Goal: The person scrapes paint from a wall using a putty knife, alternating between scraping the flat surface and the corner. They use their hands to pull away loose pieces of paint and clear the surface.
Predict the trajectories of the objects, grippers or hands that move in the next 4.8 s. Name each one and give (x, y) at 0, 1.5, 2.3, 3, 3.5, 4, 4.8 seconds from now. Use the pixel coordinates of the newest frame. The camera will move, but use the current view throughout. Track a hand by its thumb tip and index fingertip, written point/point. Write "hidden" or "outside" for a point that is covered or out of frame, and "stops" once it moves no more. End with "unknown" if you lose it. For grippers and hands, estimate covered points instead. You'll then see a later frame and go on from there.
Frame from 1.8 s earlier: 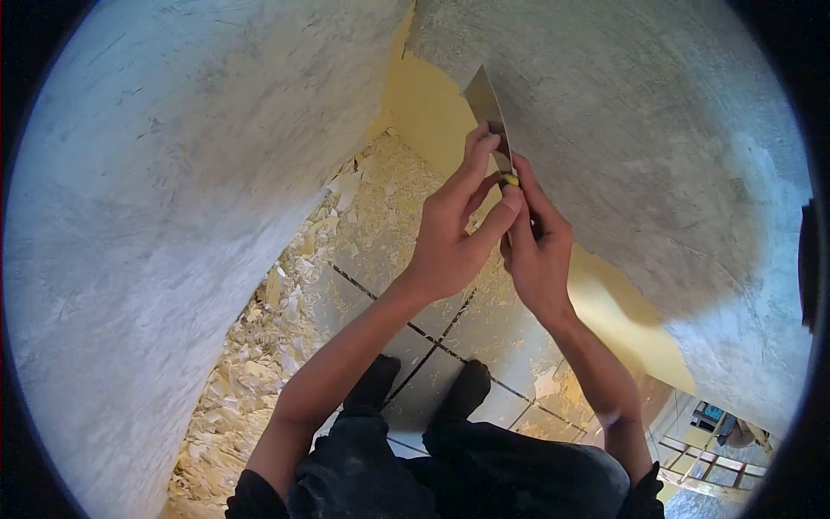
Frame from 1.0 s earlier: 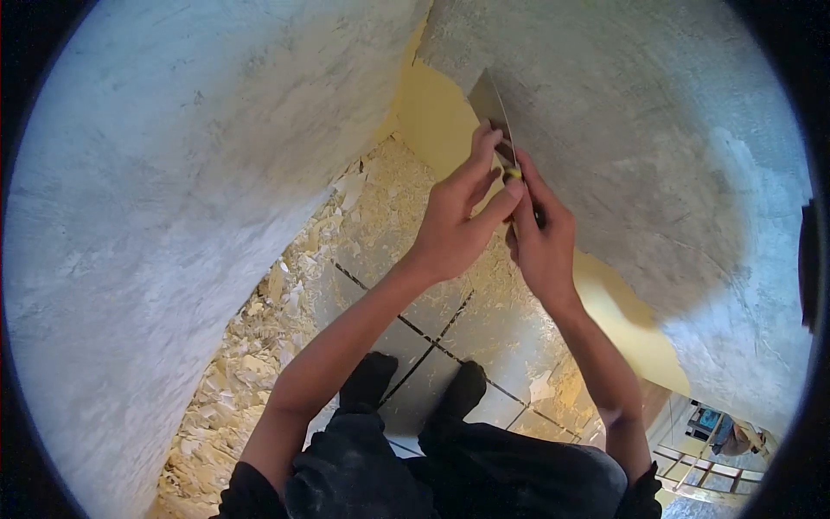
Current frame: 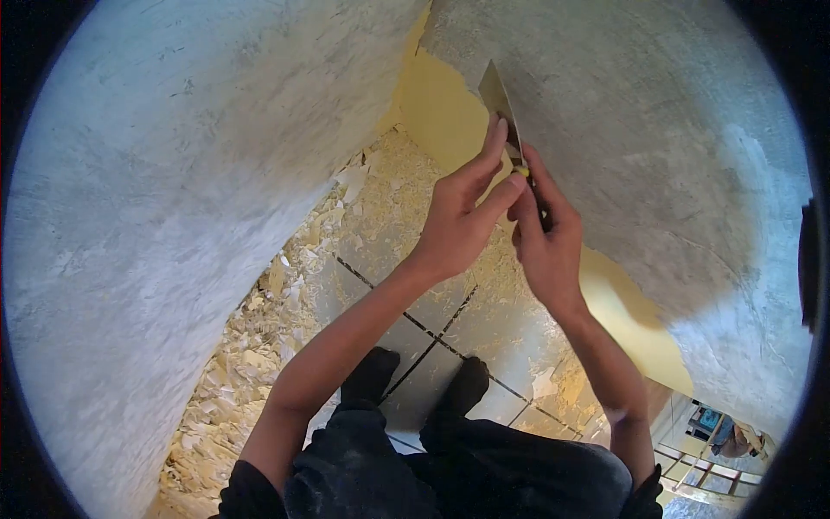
putty knife with black and yellow handle: (515, 151) (508, 150) (498, 146) (535, 180) (533, 177) (527, 164) (532, 176)
left hand: (514, 180)/(488, 122) (520, 174)/(495, 129) (502, 164)/(487, 123) (548, 208)/(551, 202) (541, 205)/(521, 155) (521, 182)/(520, 129) (544, 208)/(518, 145)
right hand: (515, 195)/(521, 149) (508, 179)/(510, 141) (501, 185)/(507, 147) (540, 219)/(545, 183) (541, 221)/(546, 178) (523, 194)/(519, 158) (534, 213)/(534, 175)

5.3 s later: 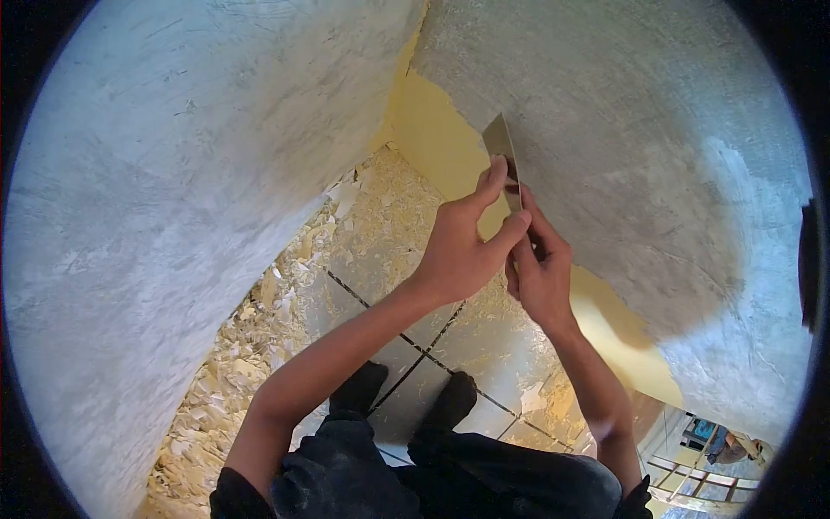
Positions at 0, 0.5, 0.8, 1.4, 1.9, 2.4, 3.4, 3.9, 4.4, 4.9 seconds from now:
putty knife with black and yellow handle: (514, 195) (487, 166) (485, 161) (491, 159) (490, 162) (491, 171) (474, 146) (489, 158) (480, 153) (462, 135)
left hand: (520, 215)/(495, 154) (499, 187)/(472, 136) (496, 187)/(473, 136) (501, 185)/(473, 126) (502, 191)/(471, 132) (498, 192)/(470, 130) (499, 167)/(464, 111) (494, 173)/(467, 116) (484, 163)/(460, 115) (477, 142)/(454, 107)
right hand: (509, 229)/(511, 191) (490, 203)/(493, 159) (486, 200)/(490, 159) (494, 192)/(497, 153) (486, 194)/(492, 152) (481, 193)/(489, 152) (474, 172)/(478, 134) (482, 178)/(484, 145) (477, 187)/(479, 151) (463, 163)/(460, 147)

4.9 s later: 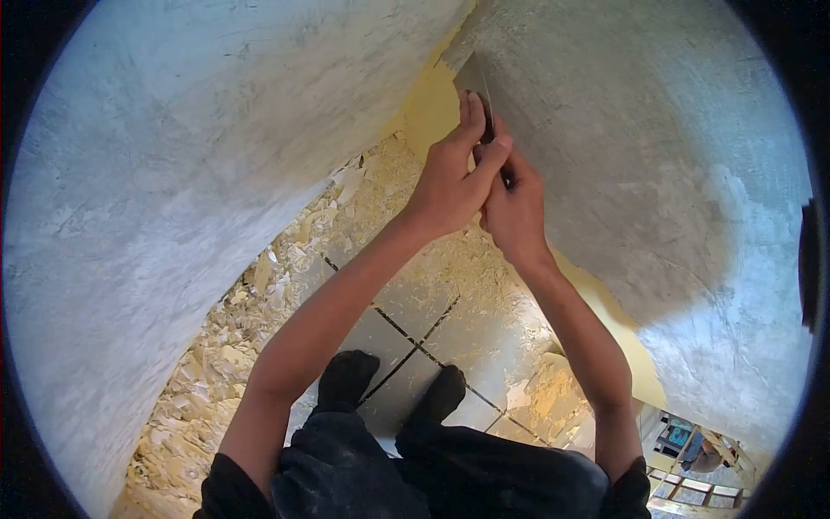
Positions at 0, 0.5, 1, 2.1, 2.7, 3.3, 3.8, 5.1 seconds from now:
putty knife with black and yellow handle: (488, 132) (510, 141) (509, 136) (490, 130) (483, 128) (480, 122) (468, 107) (471, 113)
left hand: (505, 141)/(481, 104) (518, 159)/(497, 108) (515, 154)/(492, 110) (501, 140)/(477, 104) (494, 130)/(476, 103) (487, 122)/(466, 96) (483, 116)/(455, 89) (419, 164)/(433, 149)
right hand: (486, 159)/(482, 143) (503, 168)/(505, 138) (503, 159)/(504, 130) (484, 162)/(485, 128) (474, 155)/(481, 120) (474, 144)/(475, 111) (462, 145)/(459, 125) (463, 149)/(479, 124)

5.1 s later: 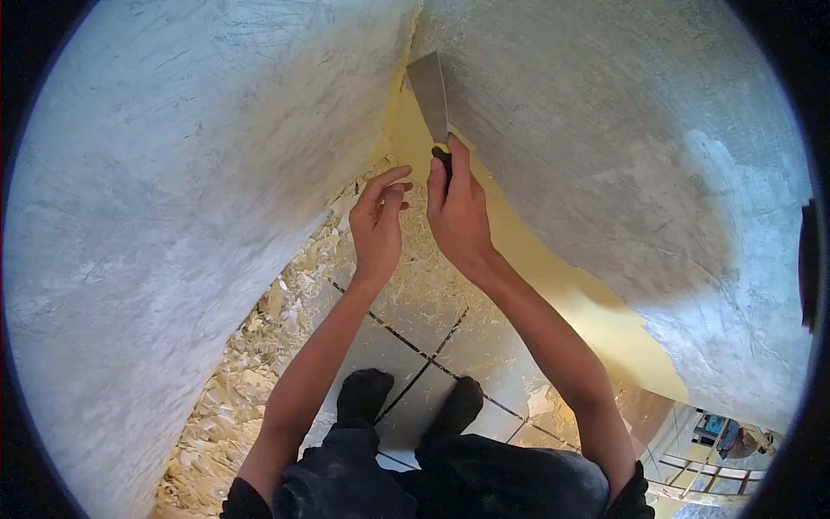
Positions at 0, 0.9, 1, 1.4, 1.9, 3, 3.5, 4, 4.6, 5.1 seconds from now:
putty knife with black and yellow handle: (437, 130) (450, 136) (462, 137) (428, 149) (426, 155) (432, 138) (437, 151) (429, 143) (436, 163) (458, 130)
left hand: (396, 187)/(408, 171) (396, 190)/(407, 177) (394, 192)/(404, 179) (392, 192)/(402, 180) (402, 197)/(412, 184) (403, 206)/(418, 196) (398, 205)/(408, 192) stops
right hand: (434, 167)/(447, 139) (442, 174)/(454, 147) (450, 170)/(465, 142) (431, 186)/(440, 161) (435, 176)/(441, 151) (435, 167)/(445, 143) (434, 183)/(442, 163) (438, 170)/(451, 147) (437, 192)/(446, 175) (452, 163)/(463, 142)

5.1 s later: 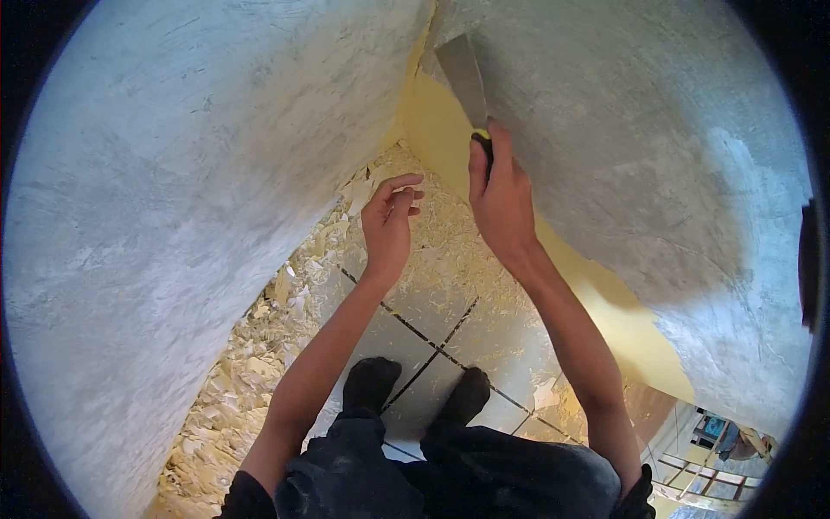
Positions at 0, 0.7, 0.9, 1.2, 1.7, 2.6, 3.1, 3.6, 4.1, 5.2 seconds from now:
putty knife with black and yellow handle: (476, 115) (472, 112) (475, 124) (472, 100) (450, 132) (448, 176) (479, 203) (525, 243) (545, 256) (519, 230)
left hand: (407, 189)/(419, 180) (414, 193)/(426, 183) (409, 193)/(420, 180) (418, 197)/(428, 185) (412, 194)/(424, 185) (415, 204)/(428, 192) (464, 213)/(457, 170) (521, 247)/(512, 197) (462, 218)/(464, 200) (454, 242)/(464, 221)
right hand: (470, 149)/(480, 128) (474, 139)/(480, 120) (466, 156)/(472, 138) (476, 130)/(492, 108) (458, 155)/(466, 142) (450, 197)/(456, 182) (486, 232)/(489, 205) (526, 280)/(527, 240) (551, 276)/(547, 255) (523, 252)/(517, 230)

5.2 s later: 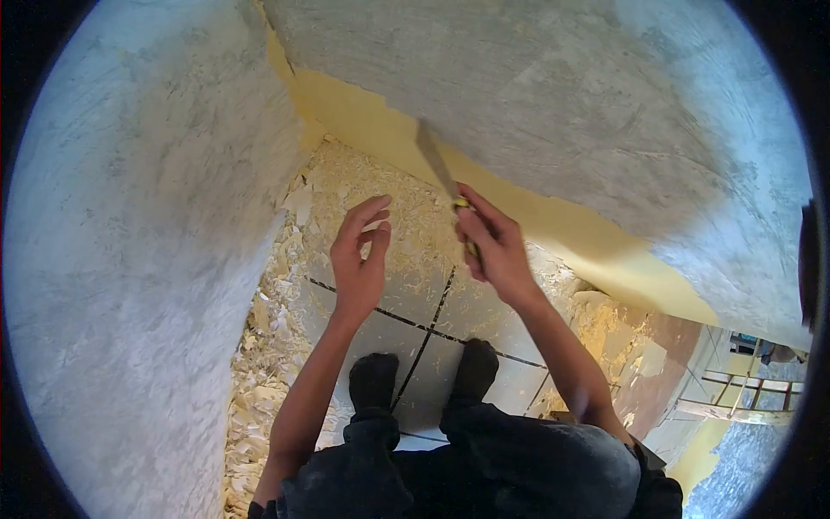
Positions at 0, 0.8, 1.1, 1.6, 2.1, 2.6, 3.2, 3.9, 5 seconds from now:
putty knife with black and yellow handle: (453, 189) (449, 166) (436, 159) (439, 154) (436, 164) (426, 151) (423, 150) (428, 152) (422, 145)
left hand: (385, 225)/(388, 200) (459, 191)/(427, 124) (445, 180)/(412, 119) (448, 174)/(412, 113) (448, 183)/(411, 117) (436, 169)/(402, 111) (435, 162)/(398, 110) (435, 163)/(395, 103) (430, 157)/(395, 103)
right hand: (461, 212)/(454, 188) (462, 198)/(456, 167) (451, 193)/(445, 162) (449, 186)/(446, 158) (450, 200)/(449, 167) (443, 188)/(440, 161) (438, 186)/(440, 160) (441, 194)/(441, 163) (437, 185)/(440, 155)

